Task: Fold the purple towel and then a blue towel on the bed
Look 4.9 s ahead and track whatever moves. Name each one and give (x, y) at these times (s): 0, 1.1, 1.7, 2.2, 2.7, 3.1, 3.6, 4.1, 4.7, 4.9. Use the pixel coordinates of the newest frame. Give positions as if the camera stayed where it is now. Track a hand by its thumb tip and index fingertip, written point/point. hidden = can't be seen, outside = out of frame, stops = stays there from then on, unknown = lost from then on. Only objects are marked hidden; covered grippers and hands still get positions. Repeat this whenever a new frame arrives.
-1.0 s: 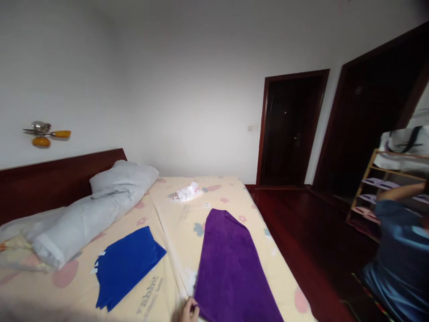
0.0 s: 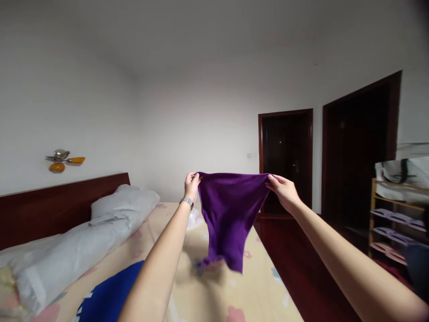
purple towel: (230, 215) (234, 314) (234, 302) (235, 306) (235, 305) (235, 304) (234, 302) (234, 301) (233, 289) (234, 292)
left hand: (199, 174)/(196, 175) outside outside outside outside outside outside outside outside outside

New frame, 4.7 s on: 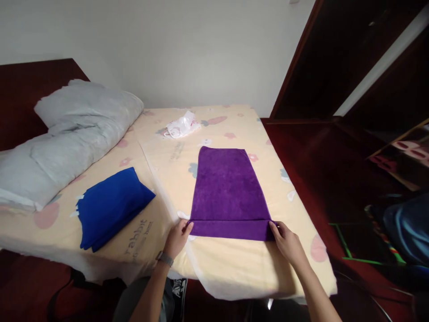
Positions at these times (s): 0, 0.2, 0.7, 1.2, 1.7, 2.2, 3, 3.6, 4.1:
left hand: (191, 224)/(190, 229) (194, 227)/(190, 230) (190, 225)/(189, 227) (191, 222)/(187, 232) (189, 224)/(188, 226) (188, 234)/(198, 224) (192, 214)/(192, 211) (192, 217)/(191, 218) (192, 217)/(190, 220)
right hand: (270, 224)/(270, 227) (267, 229)/(271, 230) (271, 234)/(274, 235) (270, 228)/(276, 236) (274, 230)/(278, 229) (267, 241)/(262, 231) (266, 221)/(267, 219) (269, 221)/(269, 221) (263, 218)/(270, 224)

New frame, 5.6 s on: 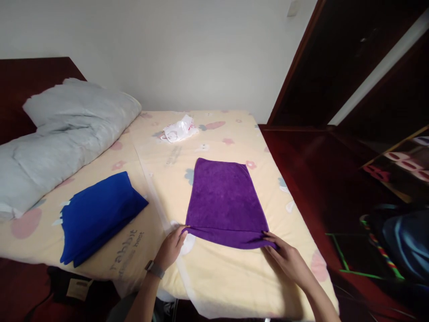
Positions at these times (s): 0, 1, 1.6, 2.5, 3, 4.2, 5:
left hand: (186, 232)/(189, 227) (190, 219)/(189, 219) (188, 218)/(188, 223) (188, 227)/(188, 224) (191, 232)/(201, 223) (189, 219)/(188, 225) (188, 220)/(188, 225)
right hand: (267, 246)/(262, 238) (262, 230)/(265, 227) (264, 221)/(268, 225) (271, 229)/(275, 228) (261, 236)/(254, 224) (263, 222)/(268, 221) (263, 216)/(266, 224)

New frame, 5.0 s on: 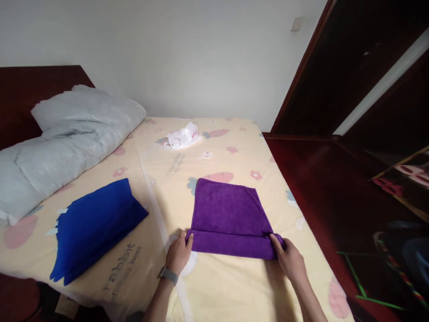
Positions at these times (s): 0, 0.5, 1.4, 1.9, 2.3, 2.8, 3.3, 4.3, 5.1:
purple towel: (230, 220) (231, 222) (233, 229) (236, 232) (233, 229) (234, 231) (233, 231) (233, 226) (234, 235)
left hand: (190, 235)/(189, 240) (192, 234)/(190, 236) (200, 250)/(202, 240) (192, 262)/(206, 246) (195, 244)/(196, 238) (190, 234)/(191, 226) (197, 235)/(193, 238) (192, 240)/(195, 237) (197, 236)/(193, 241)
right hand: (272, 234)/(275, 244) (275, 238)/(279, 242) (280, 245)/(278, 241) (270, 273)/(264, 250) unknown

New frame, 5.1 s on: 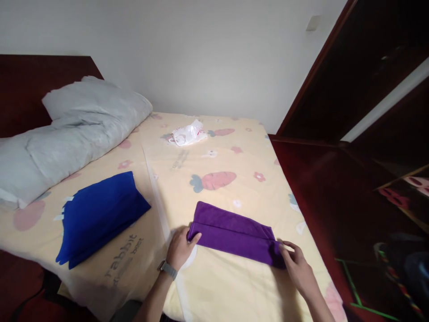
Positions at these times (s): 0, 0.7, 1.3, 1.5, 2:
purple towel: (235, 233) (235, 239) (236, 232) (236, 226) (235, 223)
left hand: (198, 232)/(194, 236) (192, 237)/(194, 231) (193, 228)/(194, 227) (193, 212)/(193, 219) (200, 213)/(193, 220)
right hand: (278, 245)/(282, 243) (278, 251)/(278, 244) (278, 249)/(274, 241) (280, 231)/(277, 231) (264, 227)/(269, 236)

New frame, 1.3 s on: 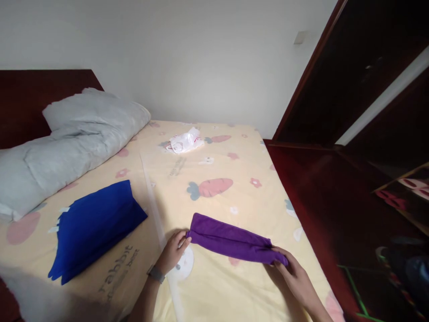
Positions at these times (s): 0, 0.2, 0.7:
purple towel: (233, 241) (233, 234) (233, 232)
left hand: (190, 238)/(191, 237) (190, 221)/(190, 229) (197, 222)/(190, 229)
right hand: (275, 258)/(272, 249) (277, 239)/(275, 239) (262, 235)/(267, 245)

